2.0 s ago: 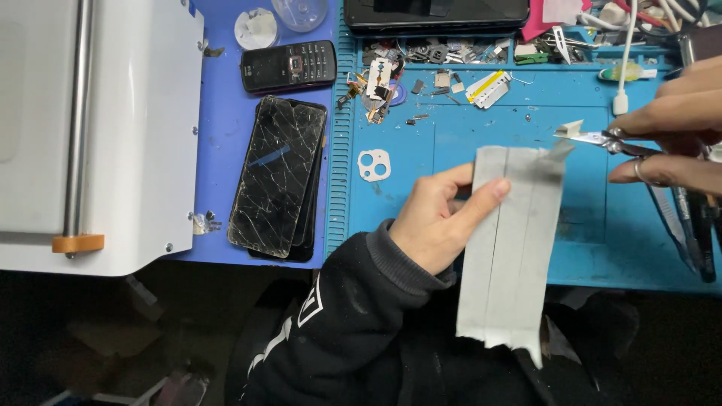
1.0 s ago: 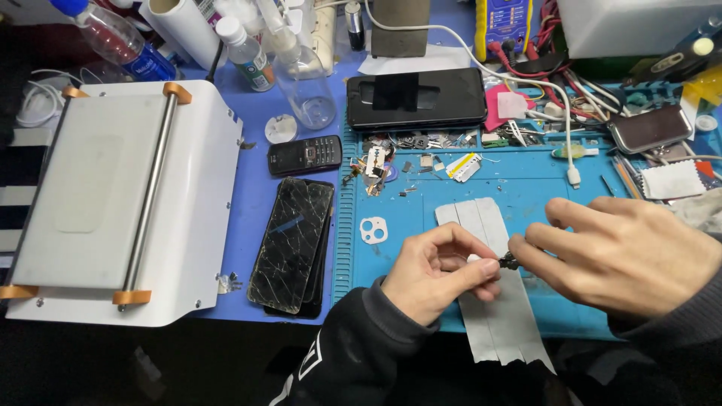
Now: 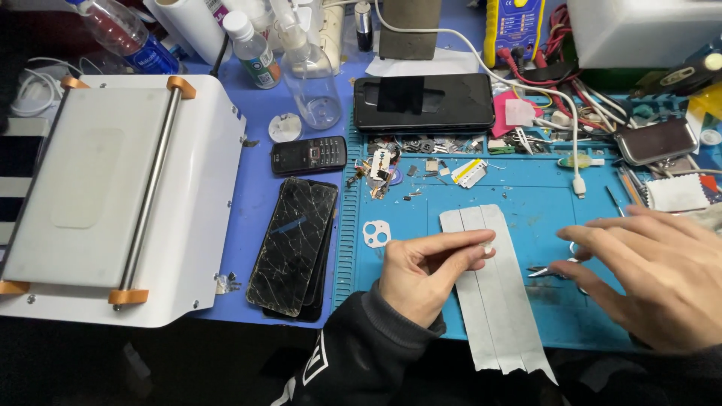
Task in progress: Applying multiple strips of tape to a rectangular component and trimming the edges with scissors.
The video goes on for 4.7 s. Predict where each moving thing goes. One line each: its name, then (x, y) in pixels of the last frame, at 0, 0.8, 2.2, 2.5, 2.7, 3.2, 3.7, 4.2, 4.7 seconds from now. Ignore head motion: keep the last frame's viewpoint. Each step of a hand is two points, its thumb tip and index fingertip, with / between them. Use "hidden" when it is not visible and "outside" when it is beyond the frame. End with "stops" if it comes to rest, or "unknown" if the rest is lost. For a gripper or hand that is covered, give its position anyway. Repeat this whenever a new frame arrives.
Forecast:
small silver scissors: (561, 270) (574, 257) stops
left hand: (477, 252)/(488, 236) (479, 258)/(465, 231) (522, 308)/(504, 225) (478, 261)/(487, 239) (484, 256)/(491, 234) (495, 257)/(496, 230) (484, 252)/(485, 235) (495, 257)/(504, 247) (488, 255)/(491, 238)
right hand: (569, 279)/(563, 232) (501, 279)/(487, 244) (570, 240)/(554, 199) (683, 295)/(668, 272) unknown

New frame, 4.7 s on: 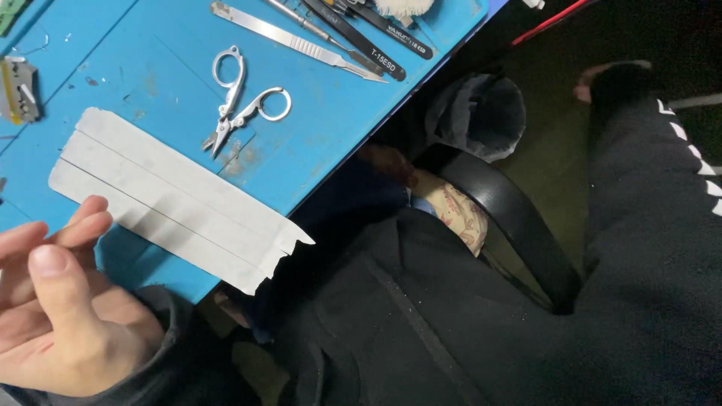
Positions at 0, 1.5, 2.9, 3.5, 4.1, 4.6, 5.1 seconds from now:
tape-covered rectangular phone panel: (175, 200) (155, 194) (242, 205) (222, 232) (222, 237) (219, 239) (228, 237)
small silver scissors: (239, 106) (239, 106) (239, 106) (249, 113) (288, 113) (284, 126) (262, 141)
left hand: (55, 257)/(44, 232) outside (16, 257)/(39, 181) (61, 238)/(84, 169) (65, 233)/(100, 172) (62, 238)/(100, 181) (87, 233)/(127, 194)
right hand: (682, 125)/(676, 119) (163, 301)/outside (236, 170)/(213, 239) (257, 127)/(182, 108) (283, 134)/(236, 103) (251, 153)/(216, 129) (215, 196)/(211, 154)

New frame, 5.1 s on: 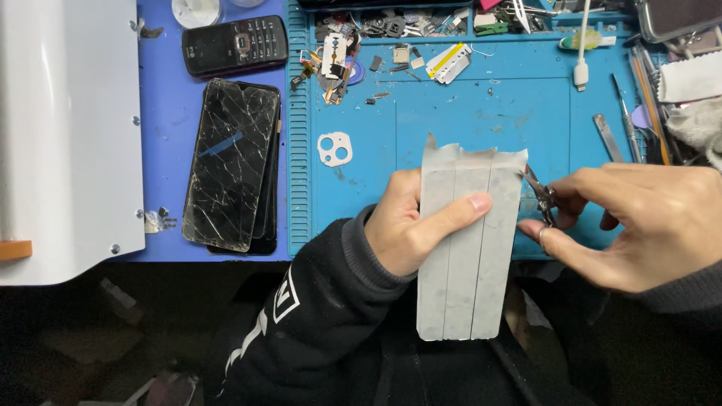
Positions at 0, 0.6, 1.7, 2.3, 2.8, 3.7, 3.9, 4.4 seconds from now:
tape-covered rectangular phone panel: (467, 247) (466, 248) (467, 252) (469, 256) (473, 260) stops
small silver scissors: (544, 200) (531, 195) (533, 191) (550, 194) (558, 204) (562, 199) (554, 205) (567, 201)
left hand: (478, 202)/(500, 189) (479, 204)/(500, 192) (482, 210)/(502, 194) (487, 214)/(504, 197) (496, 227)/(507, 214) (500, 229)/(509, 217) stops
right hand: (524, 228)/(553, 200) (529, 219)/(552, 195) (531, 217)/(563, 187) (555, 230)/(568, 190) (582, 244)/(581, 196) (592, 240)/(584, 195) (586, 243)/(570, 196) (596, 234)/(589, 196)

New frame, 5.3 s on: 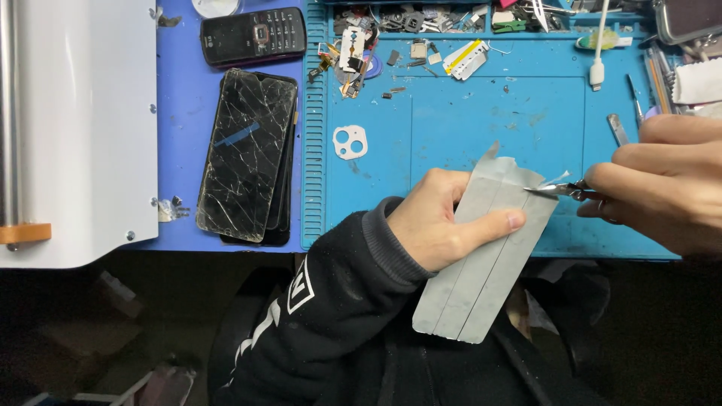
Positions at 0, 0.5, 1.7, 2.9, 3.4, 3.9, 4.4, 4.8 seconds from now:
tape-covered rectangular phone panel: (484, 255) (484, 254) (485, 255) (489, 257) (487, 260) (483, 262) (507, 243) (502, 250)
small silver scissors: (571, 191) (559, 198) (560, 200) (552, 200) (552, 193) (541, 196) (577, 176) (566, 184)
left hand: (518, 221)/(522, 210) (519, 223)/(525, 211) (523, 227)/(526, 210) (528, 233)/(534, 212) (526, 229)/(525, 217) (529, 233)/(531, 216) (522, 218)/(535, 197) (521, 224)/(535, 210)
right hand: (601, 227)/(596, 193) (589, 241)/(581, 193) (584, 242)/(580, 193) (577, 233)/(564, 191) (576, 231)/(576, 196) (569, 233)/(573, 197) (592, 221)/(607, 188) (580, 228)/(585, 182)

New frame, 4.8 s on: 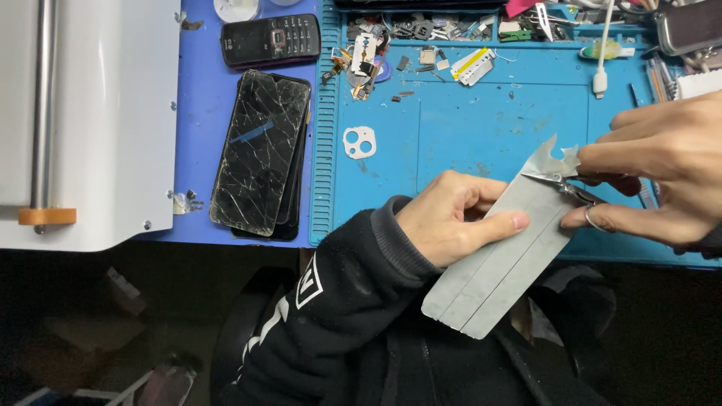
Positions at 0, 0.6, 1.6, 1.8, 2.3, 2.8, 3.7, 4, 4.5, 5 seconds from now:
tape-covered rectangular phone panel: (505, 249) (499, 261) (500, 269) (498, 270) (499, 272) (505, 262) (523, 224) stops
small silver scissors: (567, 187) (578, 192) (593, 203) (586, 208) (588, 208) (612, 168) (677, 326) (648, 279) (648, 189) (681, 196)
jagged tape offcut: hidden (562, 175) (569, 190) (566, 200) (567, 201) (584, 141) (506, 197) (526, 190) hidden hidden
left hand: (524, 223)/(537, 211) (525, 235)/(542, 220) (529, 248)/(546, 224) (529, 251)/(541, 230) (533, 252)/(545, 226) (531, 235)/(547, 210) (560, 242)/(546, 139) (534, 195)/(533, 185) (483, 165)/(486, 153) (488, 152)/(473, 146)
right hand: (581, 230)/(585, 186) (596, 234)/(615, 202) (614, 243)/(606, 207) (614, 243)/(600, 201) (624, 237)/(588, 191) (639, 203)/(606, 160) (557, 224)/(545, 185) (552, 209)/(561, 172) (597, 200)/(601, 150) (580, 179)/(589, 130)

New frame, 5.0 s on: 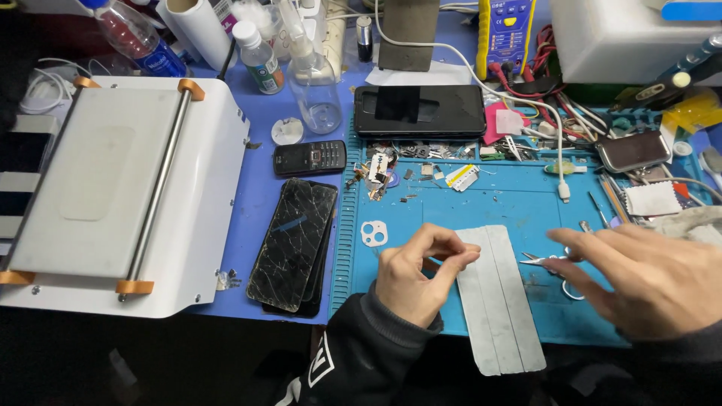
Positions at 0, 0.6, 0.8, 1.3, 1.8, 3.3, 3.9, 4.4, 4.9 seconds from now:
left hand: (470, 253)/(458, 248) (496, 280)/(501, 267) (499, 283)/(509, 260) (488, 308)/(528, 288) (485, 289)/(507, 277) (511, 303)/(491, 232) (458, 256)/(461, 237) (463, 262)/(467, 246) (464, 265)/(466, 252)
right hand: (556, 279)/(554, 240) (525, 281)/(511, 271) (532, 280)/(522, 271) (544, 313)/(551, 271) (529, 287)/(525, 269) (527, 262)/(516, 239) unknown

